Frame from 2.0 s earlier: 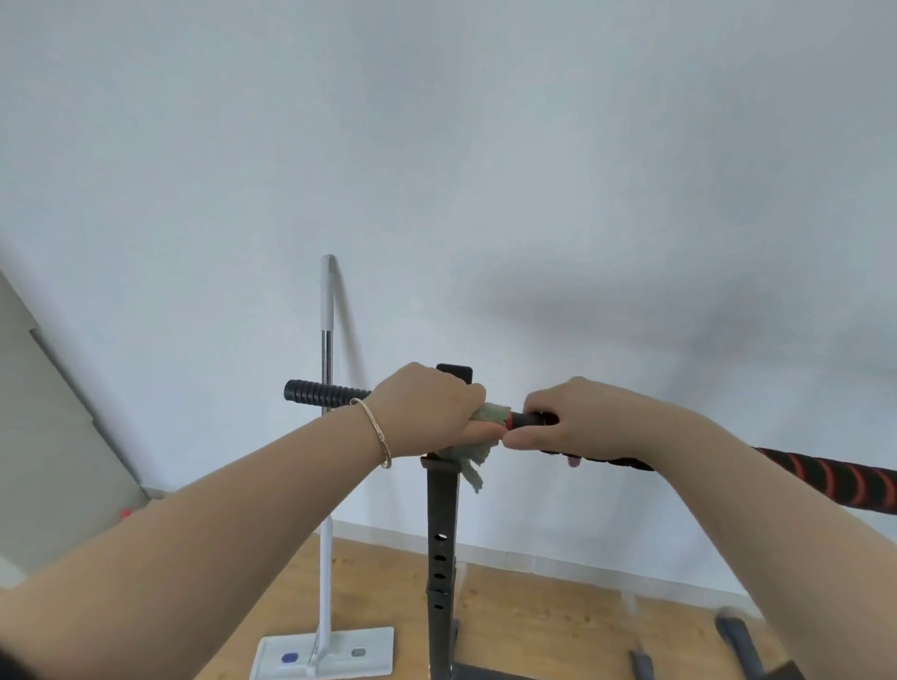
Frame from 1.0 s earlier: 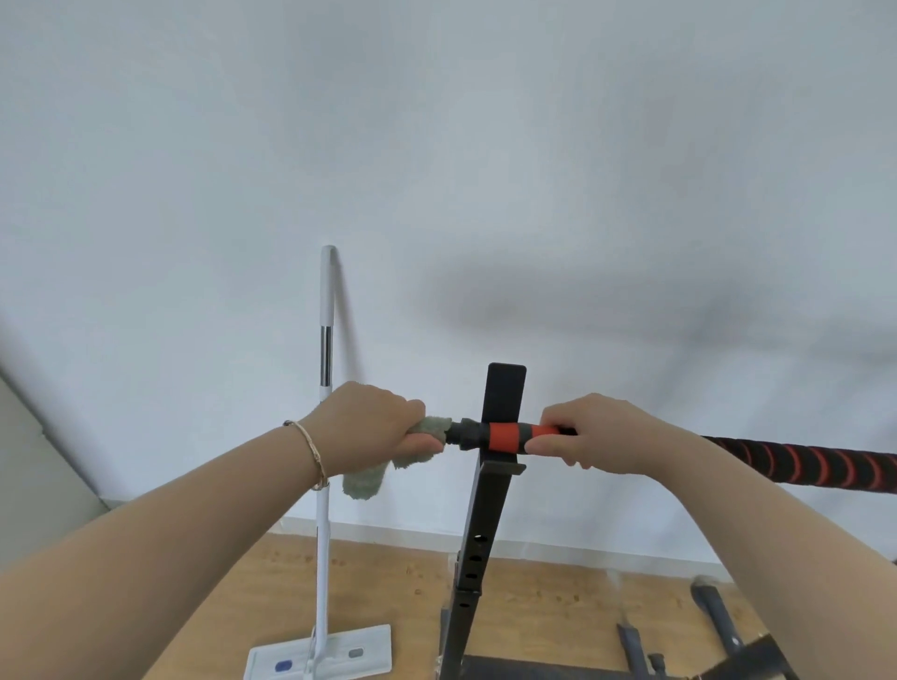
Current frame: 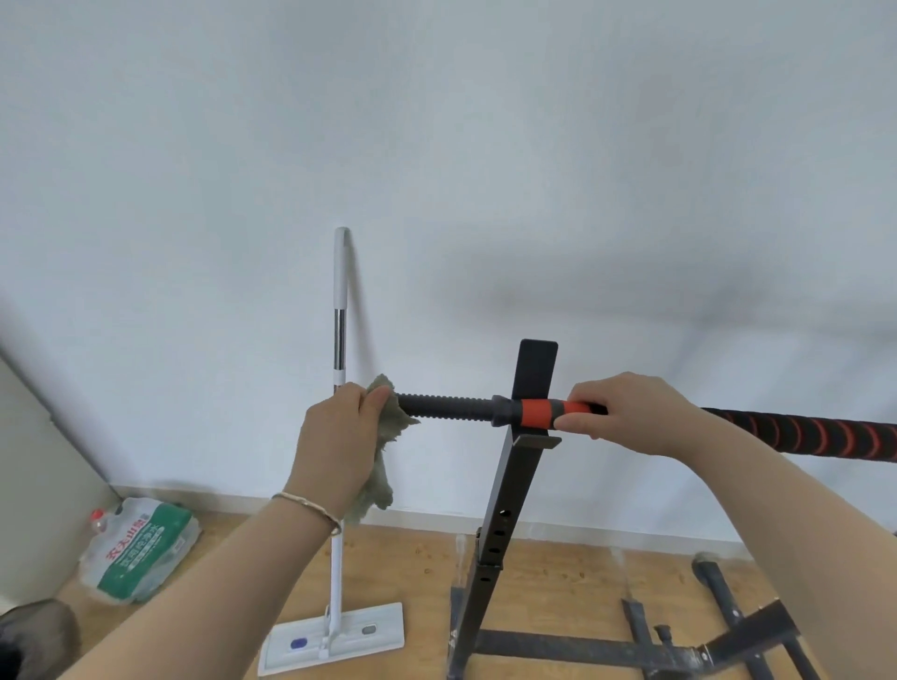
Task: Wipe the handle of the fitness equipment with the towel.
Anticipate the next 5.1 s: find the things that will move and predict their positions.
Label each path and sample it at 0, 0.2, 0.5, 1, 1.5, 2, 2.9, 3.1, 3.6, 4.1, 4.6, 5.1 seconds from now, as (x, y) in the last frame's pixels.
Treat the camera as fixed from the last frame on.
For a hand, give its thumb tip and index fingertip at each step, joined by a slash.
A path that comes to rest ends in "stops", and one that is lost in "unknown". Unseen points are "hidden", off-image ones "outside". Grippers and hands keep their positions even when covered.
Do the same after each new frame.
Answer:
grey-green towel: (383, 442) (380, 443) (426, 409) (547, 397) (644, 400) (604, 435) (661, 425) (659, 426) (750, 414) (672, 405) (732, 438) (727, 443)
black and red barbell bar: (757, 429) (760, 431) (778, 431) (778, 431) (778, 431) (782, 430) (778, 433) (770, 431) (776, 438) (780, 438) (764, 440) (783, 441)
left hand: (378, 382)/(369, 417) (374, 380)/(352, 415) (409, 331)/(394, 375) (534, 331)/(534, 354) (619, 364)/(605, 341) (563, 382)/(563, 385) (608, 389)/(615, 390) (605, 391)/(614, 395) (597, 420)/(614, 400) (642, 400)/(623, 421) (614, 400)/(620, 385) (609, 447)/(626, 432)
right hand: (556, 415)/(581, 424) (556, 417)/(585, 423) (540, 376)/(545, 379) (596, 356)/(596, 370) (729, 311)/(719, 324) (579, 428)/(608, 405) (663, 423)/(656, 407) (660, 402)/(691, 418) (752, 373)/(735, 372) (686, 407)/(657, 396) (755, 426)/(709, 412) (712, 449)/(743, 442)

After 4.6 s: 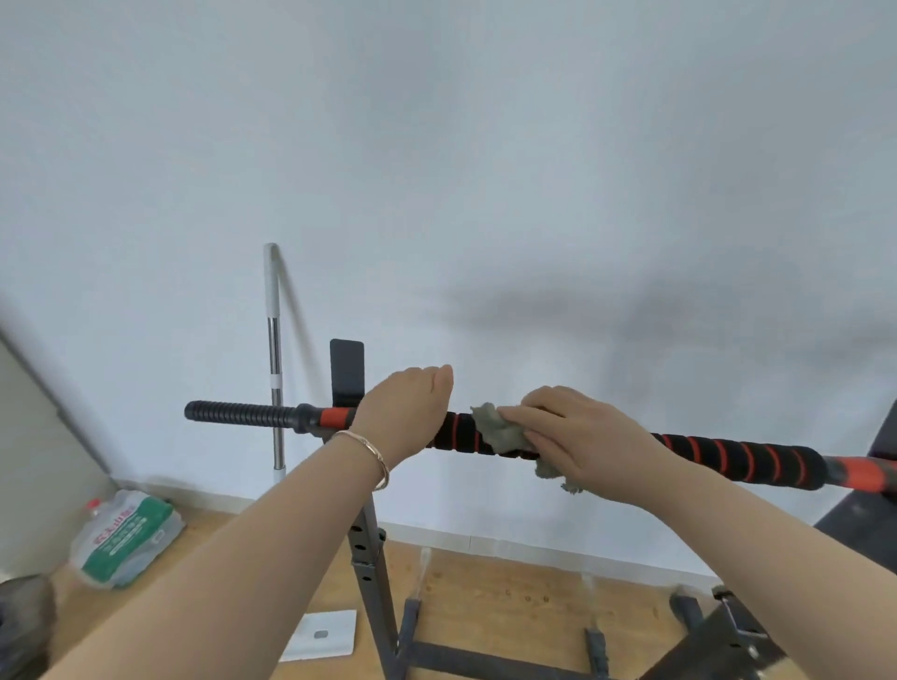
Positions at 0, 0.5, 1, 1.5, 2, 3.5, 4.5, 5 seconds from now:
grey-green towel: (510, 436) (513, 442) (519, 446) (514, 456) (565, 444) (569, 458) (631, 460) (631, 474)
black and red barbell bar: (568, 443) (590, 445) (575, 441) (575, 439) (582, 441) (603, 444) stops
left hand: (423, 398)/(436, 385) (421, 444)/(429, 429) (441, 403)/(438, 428) (450, 401)/(449, 410) (460, 408)/(454, 409) (507, 404)/(484, 430) (542, 415)/(519, 432) (533, 428)/(546, 414)
right hand: (525, 425)/(498, 411) (487, 446)/(537, 442) (508, 389)/(522, 406) (510, 411)/(548, 440) (558, 377)/(569, 392) (572, 409)/(605, 437) (643, 415)/(652, 420) (621, 428)/(637, 437)

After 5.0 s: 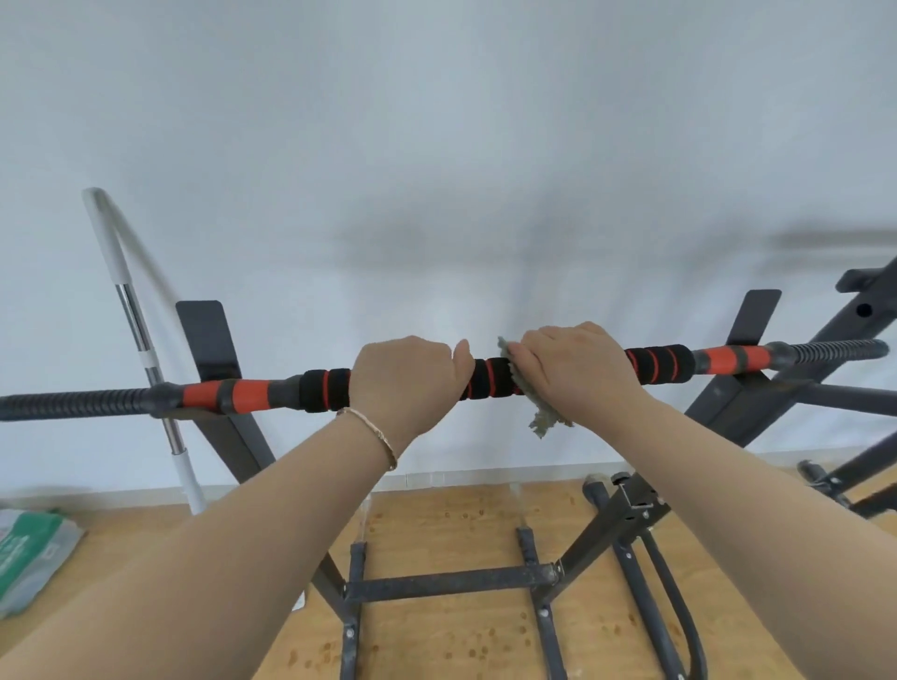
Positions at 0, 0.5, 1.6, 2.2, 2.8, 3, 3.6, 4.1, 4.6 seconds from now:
grey-green towel: (533, 397) (542, 388) (572, 402) (591, 376) (609, 399) (603, 388) (615, 389) (616, 374) (573, 387)
left hand: (434, 368)/(446, 352) (457, 352)/(465, 346) (473, 378)/(488, 370) (502, 359)/(499, 359) (508, 358)/(505, 360) (539, 349)/(507, 375) (572, 332)/(526, 359) (515, 375)/(536, 365) (474, 362)/(488, 359)
right hand: (520, 355)/(536, 361) (541, 336)/(553, 362) (570, 349)/(573, 362) (581, 364)/(586, 348) (601, 353)/(593, 350) (597, 353)/(605, 357) (625, 345)/(637, 373) (621, 319)/(623, 349) (567, 349)/(581, 356)

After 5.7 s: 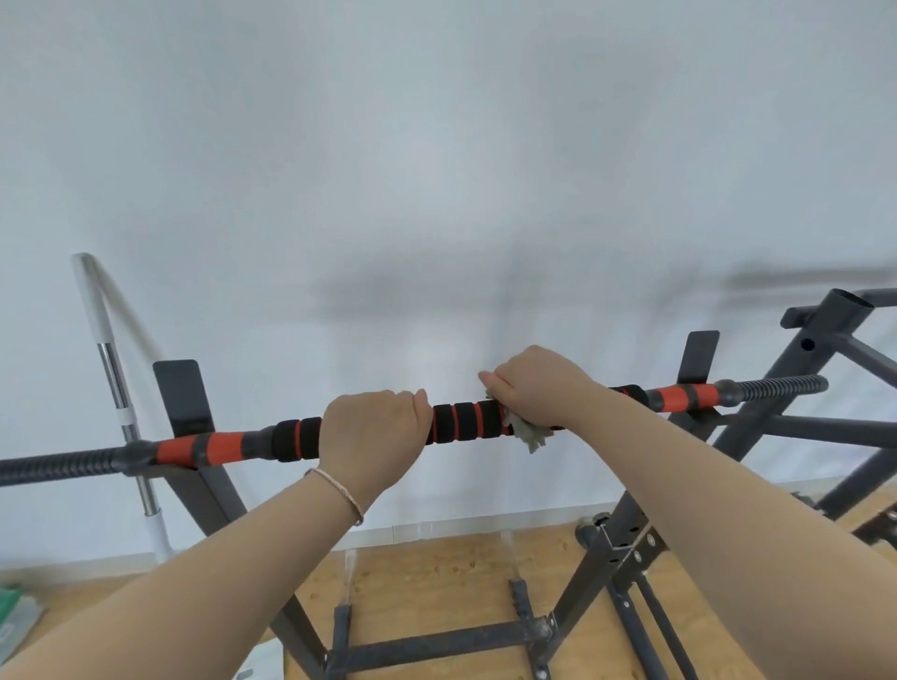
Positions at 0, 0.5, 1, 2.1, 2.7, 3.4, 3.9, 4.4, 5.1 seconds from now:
grey-green towel: (526, 426) (478, 437) (528, 396) (443, 446) (450, 395) (493, 398) (512, 394) (554, 393) (578, 396)
left hand: (383, 432)/(401, 426) (371, 418)/(390, 403) (406, 388)/(404, 382) (333, 434)/(352, 423) (380, 406)/(393, 401) (410, 398)/(435, 369) (444, 398)/(420, 419) (440, 404)/(463, 383) (466, 402)/(482, 390)
right hand: (487, 365)/(517, 395) (463, 390)/(486, 405) (534, 357)/(546, 388) (457, 408)/(464, 406) (472, 392)/(478, 416) (500, 396)/(498, 405) (522, 404)/(525, 392) (550, 392)/(559, 396) (583, 387)/(585, 399)

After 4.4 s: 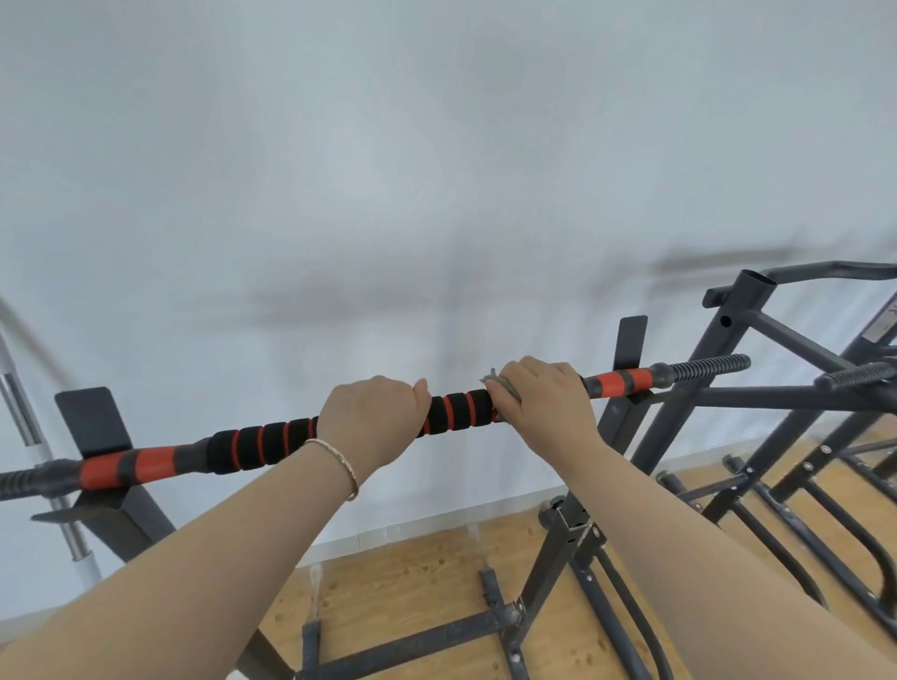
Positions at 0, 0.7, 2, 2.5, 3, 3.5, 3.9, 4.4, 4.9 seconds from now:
grey-green towel: (500, 387) (523, 388) (546, 378) (527, 395) (502, 375) (480, 381) (447, 407) (439, 390) (439, 396)
left hand: (388, 409)/(410, 385) (413, 404)/(429, 391) (436, 406)/(452, 421) (383, 407)/(398, 398) (375, 420)/(392, 422) (377, 412)/(394, 411) (381, 404)/(392, 408) (376, 403)/(389, 415) (308, 416)/(321, 408)
right hand: (496, 387)/(506, 389) (526, 379)/(530, 390) (536, 364)/(551, 367) (532, 380)/(535, 371) (493, 365)/(500, 368) (476, 376)/(489, 371) (447, 398)/(444, 382) (448, 386)/(442, 374) (433, 367)/(452, 382)

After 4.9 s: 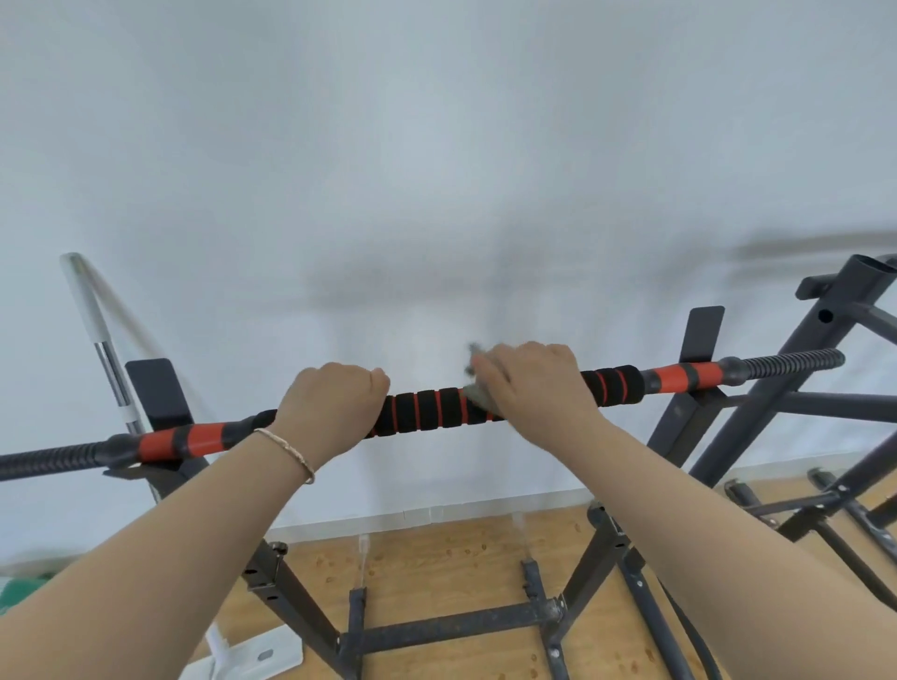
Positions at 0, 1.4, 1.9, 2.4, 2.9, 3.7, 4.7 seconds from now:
grey-green towel: (479, 384) (457, 397) (486, 332) (438, 371) (455, 381) (401, 352) (378, 408)
black and red barbell bar: (460, 407) (455, 407) (442, 406) (442, 403) (443, 403) (436, 404) (433, 408)
left hand: (349, 397)/(362, 389) (353, 401)/(367, 397) (363, 376)/(354, 395) (320, 395)/(317, 416) (327, 387)/(321, 428) (273, 404)/(290, 396) (239, 449)/(250, 420)
right hand: (474, 354)/(495, 371) (437, 395)/(465, 398) (472, 318)/(498, 348) (421, 362)/(455, 376) (459, 364)/(470, 372) (395, 333)/(412, 360) (354, 400)/(394, 403)

